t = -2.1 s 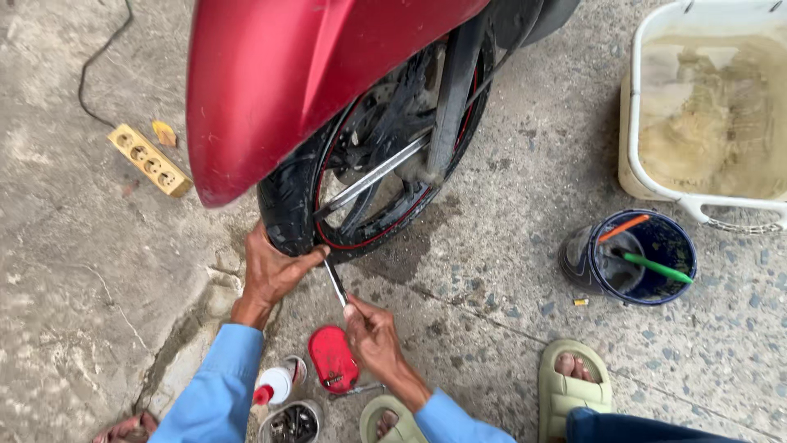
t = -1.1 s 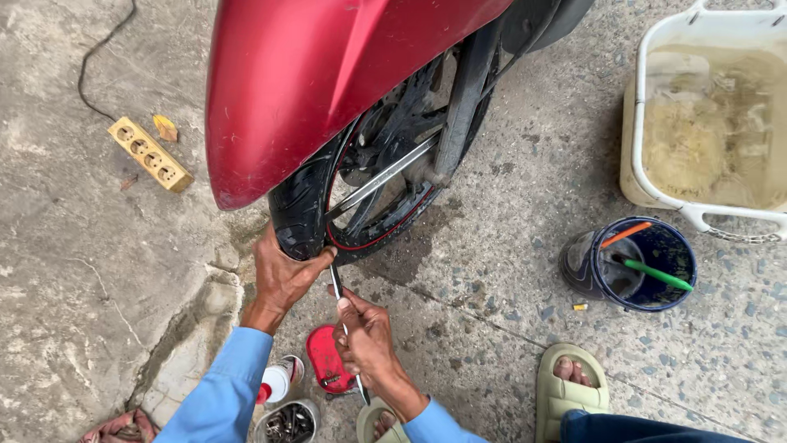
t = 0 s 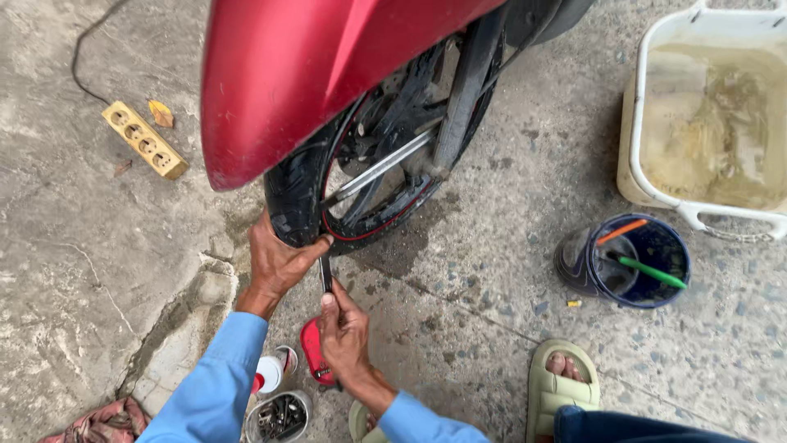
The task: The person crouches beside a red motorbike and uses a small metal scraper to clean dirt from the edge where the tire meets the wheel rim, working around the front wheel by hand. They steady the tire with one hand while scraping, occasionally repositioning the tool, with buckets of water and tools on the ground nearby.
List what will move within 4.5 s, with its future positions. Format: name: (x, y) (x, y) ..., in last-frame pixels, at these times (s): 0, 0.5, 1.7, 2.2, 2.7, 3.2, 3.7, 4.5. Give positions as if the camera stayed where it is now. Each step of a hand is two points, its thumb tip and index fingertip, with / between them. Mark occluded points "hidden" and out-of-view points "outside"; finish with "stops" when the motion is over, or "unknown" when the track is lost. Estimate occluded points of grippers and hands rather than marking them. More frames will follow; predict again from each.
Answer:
flat steel tire lever: (330, 299) (353, 294) (344, 309) (310, 314) (328, 322) (301, 306) (331, 327) (343, 332)
left hand: (327, 238)/(303, 207) (334, 244)/(308, 215) (326, 244)/(307, 218) (324, 239)/(300, 217) (332, 240)/(307, 218) (323, 239)/(301, 226) (333, 247)/(307, 224) (338, 247)/(311, 215)
right hand: (327, 281)/(324, 258) (351, 255)/(332, 267) (339, 296)/(321, 309) (317, 281)/(293, 284) (325, 280)/(306, 290) (313, 261)/(297, 284) (334, 281)/(320, 297) (328, 325)/(333, 299)

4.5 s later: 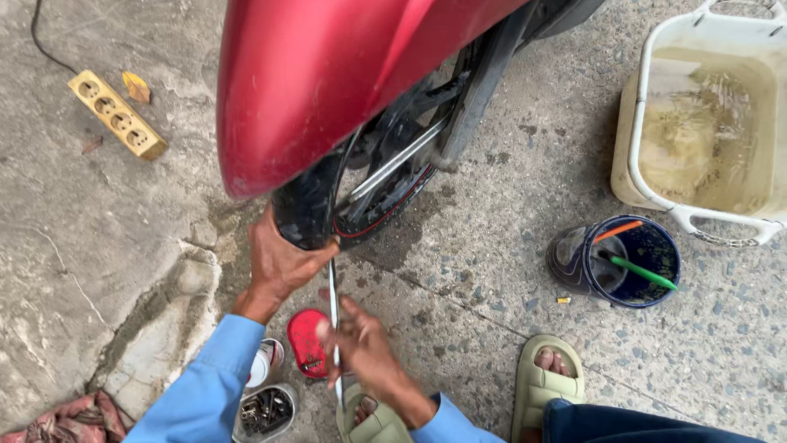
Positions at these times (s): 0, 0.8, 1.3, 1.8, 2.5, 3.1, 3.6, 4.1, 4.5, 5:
flat steel tire lever: (334, 327) (339, 321) (344, 300) (334, 300) (348, 296) (380, 297) (380, 299) (382, 309) (379, 316) (337, 322)
black motorbike front wheel with red rim stripe: (381, 141) (390, 122) (383, 118) (384, 118) (380, 113) (382, 116) (376, 123) (379, 125) stops
left hand: (332, 240)/(303, 205) (367, 156)/(358, 137) (348, 163)/(343, 157) (353, 161)/(343, 148) (357, 159)/(343, 153) (377, 178)/(352, 147) (328, 250)/(274, 200) (333, 244)/(291, 194) (339, 245)/(294, 196) (331, 236)/(298, 205)
right hand: (319, 320)/(324, 292) (329, 332)/(330, 303) (332, 316)/(332, 291) (308, 310)/(314, 284) (323, 303)/(327, 279) (362, 299)/(357, 276) (370, 307)/(363, 285) (369, 315)/(365, 290) (370, 318)/(364, 293) (316, 322)/(320, 292)

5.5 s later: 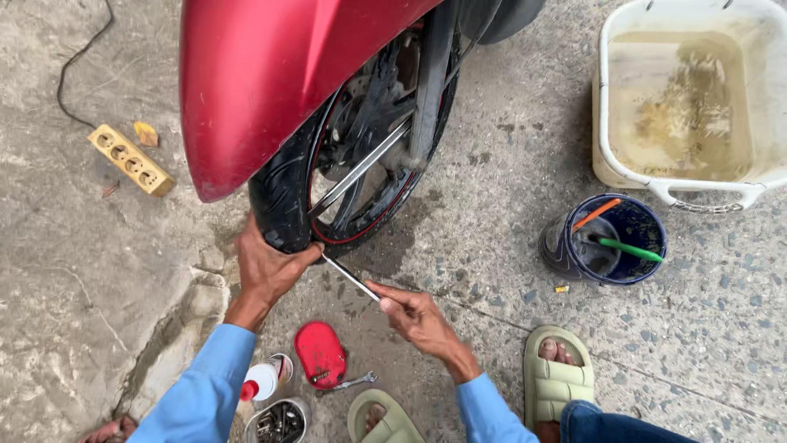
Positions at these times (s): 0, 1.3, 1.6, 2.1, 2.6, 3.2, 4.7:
flat steel tire lever: (374, 297) (451, 270) stops
long chrome tire lever: (362, 167) (352, 158) (355, 162) (369, 233) (335, 294) (343, 264) (371, 296)
left hand: (317, 244)/(282, 203) (319, 231)/(280, 195) (322, 236)/(281, 199) (324, 237)/(283, 203) (317, 232)/(275, 197) (314, 236)/(274, 194) (297, 220)/(262, 154)
right hand: (379, 305)/(367, 284) (370, 124)/(365, 150) (369, 133)/(371, 146) (370, 220)/(374, 219) (355, 285)/(324, 259) (349, 268)/(332, 260) (370, 299)/(371, 279)

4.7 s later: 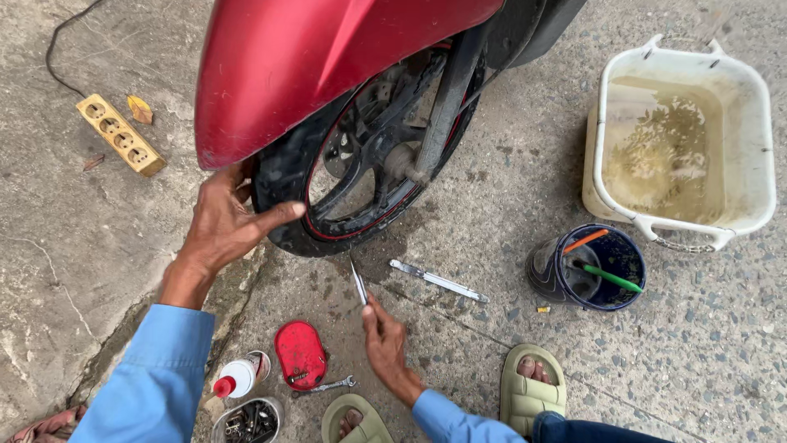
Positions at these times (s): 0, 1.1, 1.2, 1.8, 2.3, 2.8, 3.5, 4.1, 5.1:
long chrome tire lever: (365, 302) (313, 302) (312, 301) (351, 302) (352, 305) (340, 307) (391, 275) (382, 280) (388, 281)
black motorbike front wheel with red rim stripe: (371, 145) (369, 146) (367, 147) (369, 150) (367, 150) (366, 149) (365, 152) (365, 152) (360, 160)
left hand: (302, 219)/(272, 148) (305, 232)/(284, 208) (304, 232)/(283, 208) (311, 237)/(289, 201) (315, 231)/(282, 194) (317, 230)/(282, 201) (325, 241)/(301, 206) (328, 225)/(282, 183) (335, 214)/(286, 177)
right hand: (360, 304)/(362, 284) (306, 299)/(312, 278) (305, 296)/(312, 275) (347, 326)/(352, 289) (386, 316)/(383, 305) (366, 337)/(346, 329) (497, 256)/(447, 269) (473, 269)/(425, 285) (468, 266)/(423, 271)

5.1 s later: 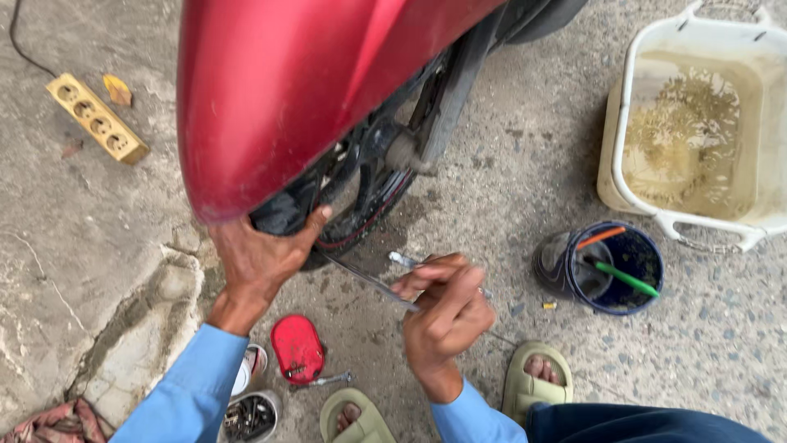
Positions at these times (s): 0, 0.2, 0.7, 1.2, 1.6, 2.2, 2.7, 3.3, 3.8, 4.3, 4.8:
long chrome tire lever: (385, 289) (348, 307) (337, 294) (376, 299) (373, 290) (341, 296) (322, 294) (349, 296) (358, 311) (377, 290) (381, 206)
black motorbike front wheel with red rim stripe: (354, 153) (354, 146) (357, 149) (359, 140) (360, 128) stops
left hand: (328, 212)/(272, 172) (320, 203)/(271, 173) (324, 196)/(263, 149) (308, 175)/(247, 121) (308, 235)/(290, 206) (303, 240)/(293, 218) (300, 236)/(290, 216) (306, 243)/(296, 223) (344, 248)/(324, 238) (333, 137)/(321, 116) (333, 144)/(320, 134)
right hand: (473, 275)/(424, 277) (390, 332)/(369, 304) (340, 296)/(335, 274) (370, 297)/(367, 286) (368, 290)/(371, 271) (337, 300)/(338, 278) (318, 290)/(322, 268) (342, 302)/(340, 277) (371, 311)/(371, 298) (440, 280)/(403, 286) (416, 180)/(395, 208)

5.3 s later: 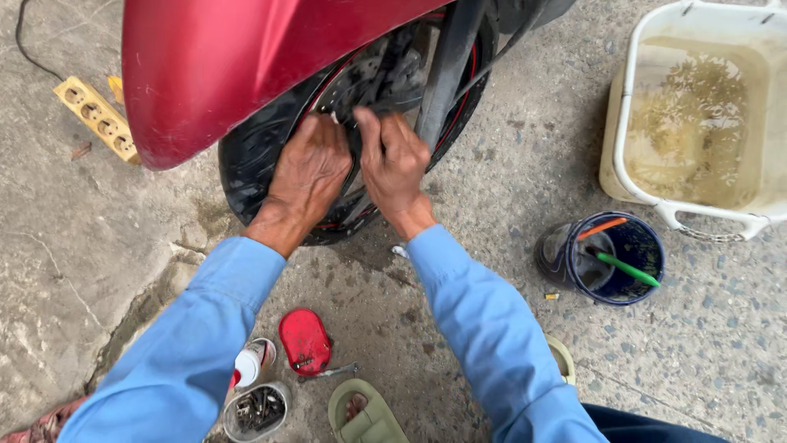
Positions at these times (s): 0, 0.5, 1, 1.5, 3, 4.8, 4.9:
long chrome tire lever: (353, 172) (368, 280) (342, 278) (319, 273) (351, 295) hidden hidden
left hand: (329, 149)/(320, 138) (324, 142)/(316, 133) (305, 227)/(221, 186) (297, 183)/(249, 144) (327, 244)/(301, 218) (318, 157)/(338, 154) (337, 192)/(327, 169)
right hand: (363, 116)/(371, 132) (365, 271)/(365, 267) (343, 282)/(331, 281) (318, 279)/(308, 267) (379, 305)/(371, 297) (323, 154)/(321, 138) (313, 166)/(313, 151)

